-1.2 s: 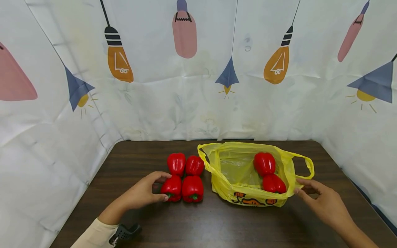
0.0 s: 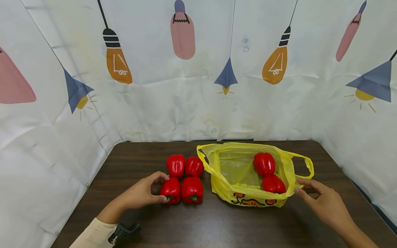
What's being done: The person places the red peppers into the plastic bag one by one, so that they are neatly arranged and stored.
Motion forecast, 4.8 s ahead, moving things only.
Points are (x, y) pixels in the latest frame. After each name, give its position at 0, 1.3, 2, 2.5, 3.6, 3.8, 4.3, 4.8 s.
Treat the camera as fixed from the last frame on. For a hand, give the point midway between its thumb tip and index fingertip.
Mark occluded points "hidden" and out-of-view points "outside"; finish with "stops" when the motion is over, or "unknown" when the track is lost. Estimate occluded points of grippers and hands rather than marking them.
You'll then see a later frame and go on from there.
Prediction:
red bell pepper: (171, 191) (184, 173) (206, 168) (217, 167) (242, 170) (245, 171) (250, 174) (252, 178)
left hand: (161, 191) (174, 175) (197, 170) (209, 168) (237, 171) (241, 172) (246, 174) (248, 178)

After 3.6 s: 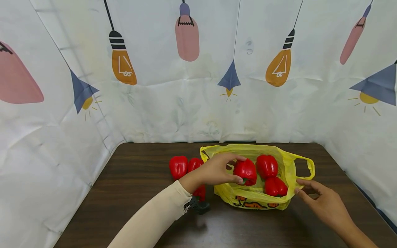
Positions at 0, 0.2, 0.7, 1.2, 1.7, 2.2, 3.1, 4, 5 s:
red bell pepper: (245, 172) (248, 173) (253, 176) (255, 179) (255, 183) stops
left hand: (240, 173) (243, 174) (249, 176) (251, 180) (252, 184) (251, 185) (248, 176) (213, 160) (175, 160)

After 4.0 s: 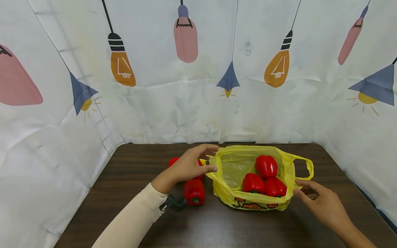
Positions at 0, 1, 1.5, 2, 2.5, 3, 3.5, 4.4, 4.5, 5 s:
red bell pepper: (175, 165) (175, 165) (175, 165) (177, 168) (177, 169) (176, 162) (179, 153) (208, 153) (210, 153) (224, 154)
left hand: (212, 161) (174, 161) (169, 166) (171, 171) (171, 171) (167, 163) (170, 155) (200, 155) (203, 155) (218, 155)

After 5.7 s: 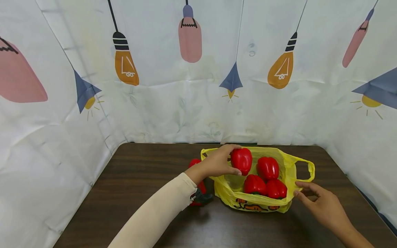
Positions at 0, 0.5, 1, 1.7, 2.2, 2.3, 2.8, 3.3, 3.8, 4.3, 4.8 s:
red bell pepper: (241, 161) (245, 161) (248, 160) (249, 164) stops
left hand: (237, 162) (241, 160) (244, 159) (244, 162) (242, 161) (243, 160) (228, 154) (201, 154) (186, 162) (182, 181) (184, 191)

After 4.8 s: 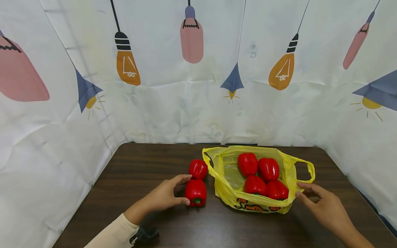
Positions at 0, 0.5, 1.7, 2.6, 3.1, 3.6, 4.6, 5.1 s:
red bell pepper: (196, 194) (196, 194) (206, 180) (227, 166) (237, 166) (239, 172) (237, 179) (234, 182)
left hand: (184, 191) (187, 194) (196, 182) (218, 165) (229, 165) (232, 171) (233, 179) (233, 183)

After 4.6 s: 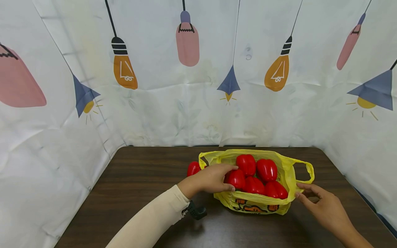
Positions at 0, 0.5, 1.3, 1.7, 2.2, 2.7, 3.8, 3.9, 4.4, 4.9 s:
red bell pepper: (195, 170) (195, 170) (195, 170) (195, 170) (195, 170) (195, 170) (196, 172) (196, 173) (192, 159) (205, 148)
left hand: (231, 181) (231, 184) (225, 172) (214, 167) (199, 164) (186, 167) (188, 174) (188, 174) (181, 163) (188, 150)

